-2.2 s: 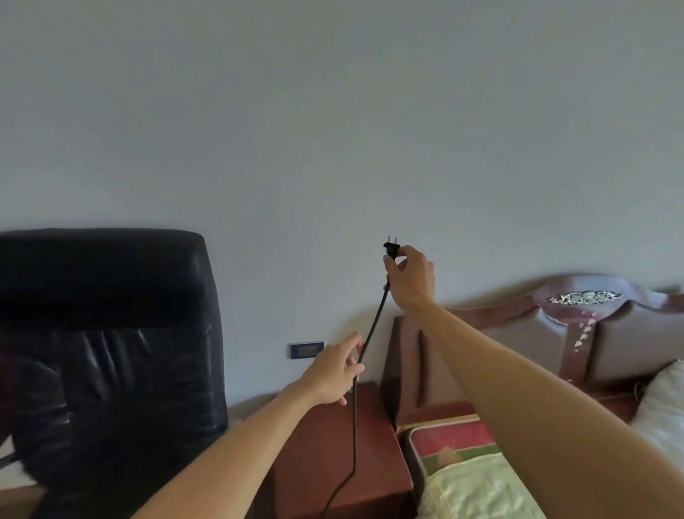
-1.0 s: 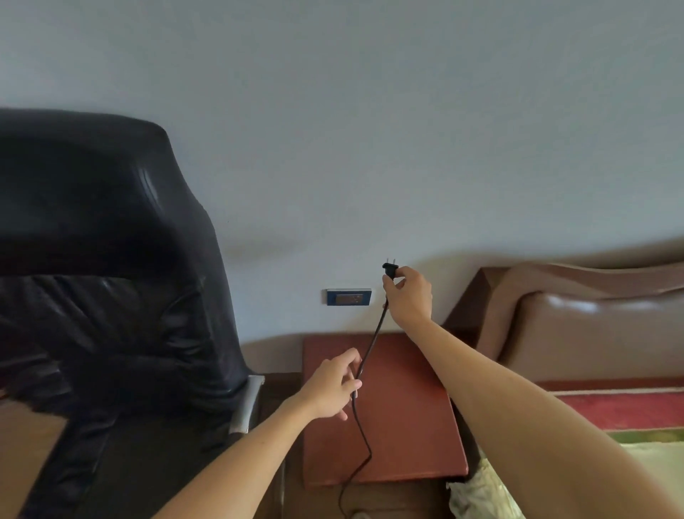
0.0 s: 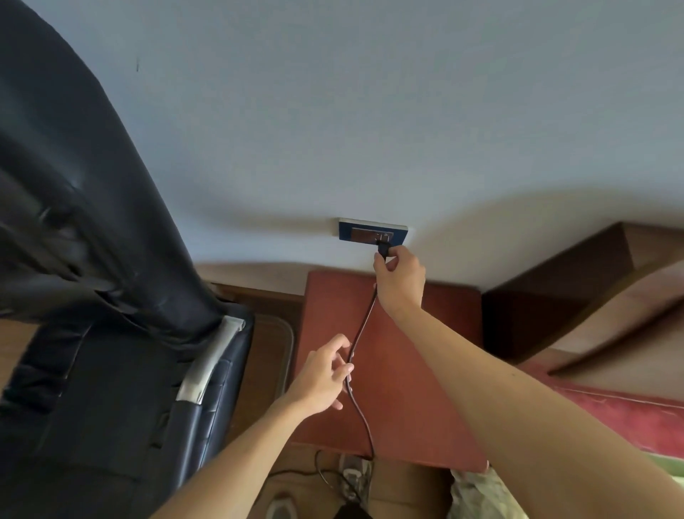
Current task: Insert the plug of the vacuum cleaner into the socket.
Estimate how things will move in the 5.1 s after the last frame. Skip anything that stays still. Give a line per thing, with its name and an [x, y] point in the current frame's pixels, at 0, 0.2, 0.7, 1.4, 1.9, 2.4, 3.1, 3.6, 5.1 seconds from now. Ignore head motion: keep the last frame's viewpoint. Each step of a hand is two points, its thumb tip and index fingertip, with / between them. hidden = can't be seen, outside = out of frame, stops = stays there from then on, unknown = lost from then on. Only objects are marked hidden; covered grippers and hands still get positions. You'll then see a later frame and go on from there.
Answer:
left hand: [350, 364]/[353, 351] [353, 364]/[355, 351] [354, 361]/[356, 351] [361, 356]/[362, 352] [360, 353]/[362, 348] [355, 334]/[353, 313] [72, 346]/[23, 121] unknown
right hand: [380, 254]/[381, 258] [378, 254]/[380, 256] [379, 253]/[380, 256] [381, 249]/[381, 255] [381, 244]/[382, 250] [373, 250]/[387, 239] [255, 279]/[391, 8] unknown

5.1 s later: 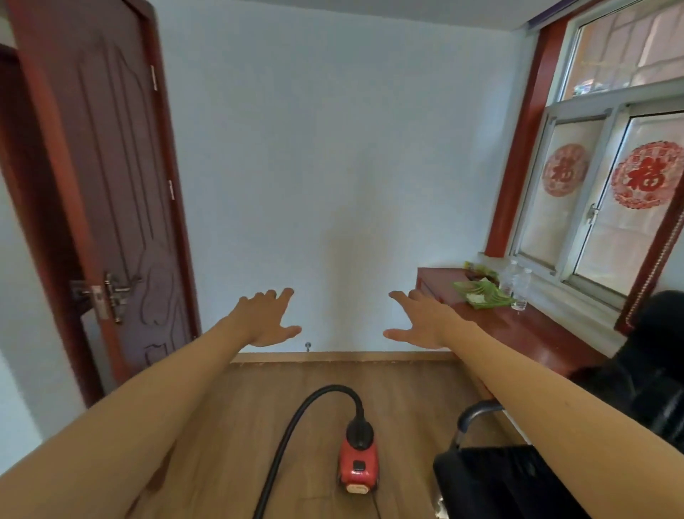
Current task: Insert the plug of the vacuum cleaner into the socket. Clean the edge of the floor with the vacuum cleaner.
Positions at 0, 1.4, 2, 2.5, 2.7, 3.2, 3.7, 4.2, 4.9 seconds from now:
left hand: [302, 325]/[291, 287] [250, 296]/[240, 276] [274, 285]/[269, 272] [281, 272]/[279, 262] [288, 267]/[286, 257] [310, 256]/[309, 247] [340, 249]/[343, 241] [357, 257]/[366, 251] [372, 320]/[391, 320]
right hand: [383, 330]/[391, 290] [296, 294]/[299, 274] [309, 285]/[314, 270] [316, 270]/[320, 258] [319, 266]/[324, 255] [340, 255]/[345, 246] [368, 250]/[377, 241] [382, 267]/[400, 261] [376, 340]/[402, 347]

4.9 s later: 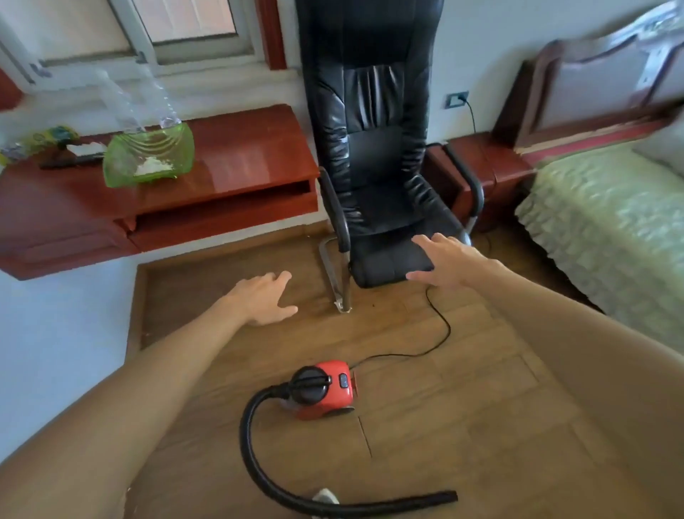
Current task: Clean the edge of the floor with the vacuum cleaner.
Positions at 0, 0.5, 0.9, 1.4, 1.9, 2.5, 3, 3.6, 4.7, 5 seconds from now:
red vacuum cleaner with black hose: [347, 510] [347, 510] [347, 510] [347, 510] outside outside [384, 486] [281, 466] [261, 485] [264, 485]
left hand: [298, 306]/[288, 272] [365, 415]/[354, 386] [351, 474]/[344, 447] [350, 503]/[345, 482] [347, 513]/[345, 496] [339, 518]/[347, 510] [356, 509]/[354, 494] [314, 498]/[308, 487] [276, 482]/[236, 502] [272, 483]/[237, 491]
right hand: [406, 274]/[415, 235] [455, 408]/[462, 379] [411, 499]/[419, 475] outside/[409, 510] [406, 499]/[408, 518] [416, 488]/[426, 502] [388, 434]/[396, 435] [271, 456]/[252, 426] [228, 493]/[206, 496] [234, 489]/[215, 493]

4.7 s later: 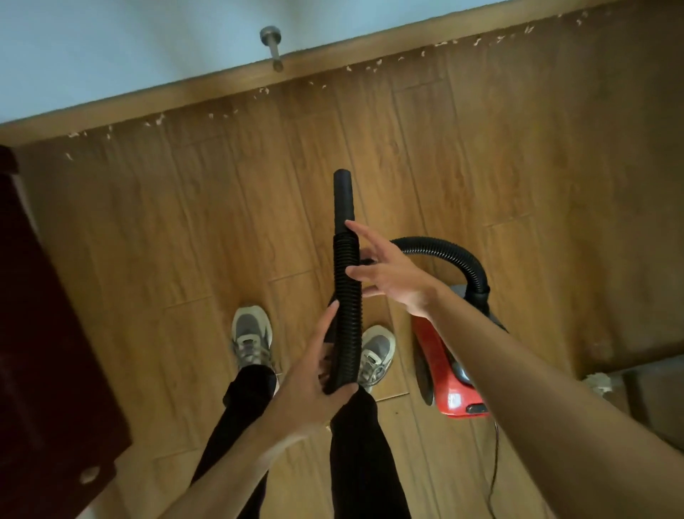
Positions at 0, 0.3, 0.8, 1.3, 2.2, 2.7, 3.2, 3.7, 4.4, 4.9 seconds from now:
red vacuum cleaner with black hose: [347, 294] [349, 293] [395, 298] [411, 324] [381, 298] [294, 277] [160, 247] [74, 216] [42, 179] [49, 183]
left hand: [358, 378]/[334, 300] [357, 362]/[350, 296] [400, 369]/[403, 308] [423, 376]/[419, 321] [396, 364]/[390, 303] [312, 348]/[301, 285] [195, 305]/[168, 248] [117, 255]/[71, 214] [82, 208]/[35, 180] [80, 197]/[47, 177]
right hand: [348, 274]/[344, 225] [350, 276]/[346, 233] [427, 339]/[420, 343] [509, 384]/[482, 390] [409, 309]/[423, 292] [289, 263]/[285, 222] [142, 234]/[147, 206] [61, 204]/[56, 182] [34, 175]/[28, 161] [43, 182]/[41, 171]

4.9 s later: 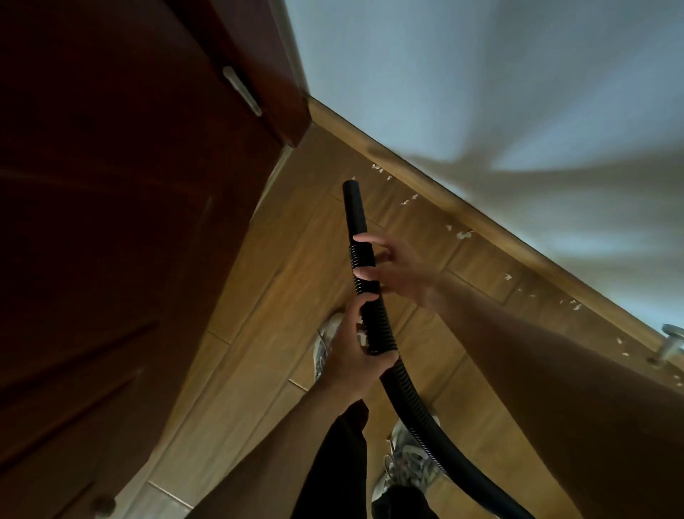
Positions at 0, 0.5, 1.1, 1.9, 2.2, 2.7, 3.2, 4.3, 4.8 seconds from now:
red vacuum cleaner with black hose: [368, 287] [365, 273] [385, 260] [384, 276] [388, 278] [404, 281] [415, 288] [462, 324] [489, 353]
left hand: [394, 353]/[381, 296] [389, 328]/[376, 282] [399, 311]/[393, 261] [394, 333]/[390, 282] [395, 336]/[393, 285] [408, 336]/[411, 286] [414, 345]/[424, 298] [461, 383]/[471, 336] [488, 415]/[503, 365]
right hand: [359, 273]/[357, 241] [355, 262]/[351, 236] [377, 241]/[374, 215] [374, 261]/[377, 236] [381, 264]/[382, 239] [400, 265]/[403, 239] [414, 273]/[419, 248] [461, 308]/[464, 283] [487, 336]/[490, 309]

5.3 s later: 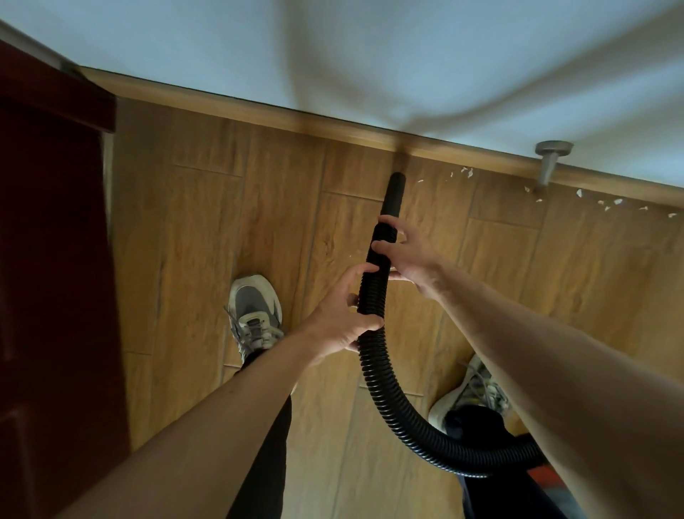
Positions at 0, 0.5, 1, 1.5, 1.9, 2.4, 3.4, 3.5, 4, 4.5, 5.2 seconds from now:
red vacuum cleaner with black hose: [377, 262] [415, 263] [441, 258] [464, 259] [492, 265] [517, 277] [557, 274] [561, 274] [582, 279] [606, 282] [636, 279]
left hand: [383, 324]/[385, 270] [422, 324]/[426, 271] [450, 319]/[454, 266] [474, 320]/[479, 267] [501, 327]/[507, 275] [525, 341]/[533, 289] [562, 334]/[575, 285] [567, 333]/[581, 285] [586, 336]/[600, 292] [609, 338]/[629, 296] [645, 337]/[658, 295]
right hand: [373, 246]/[377, 218] [411, 246]/[415, 220] [437, 240]/[438, 214] [458, 241]/[458, 214] [487, 249]/[487, 221] [511, 259]/[511, 232] [551, 256]/[553, 230] [555, 256]/[558, 229] [575, 260]/[581, 234] [599, 264]/[602, 238] [626, 262]/[628, 235]

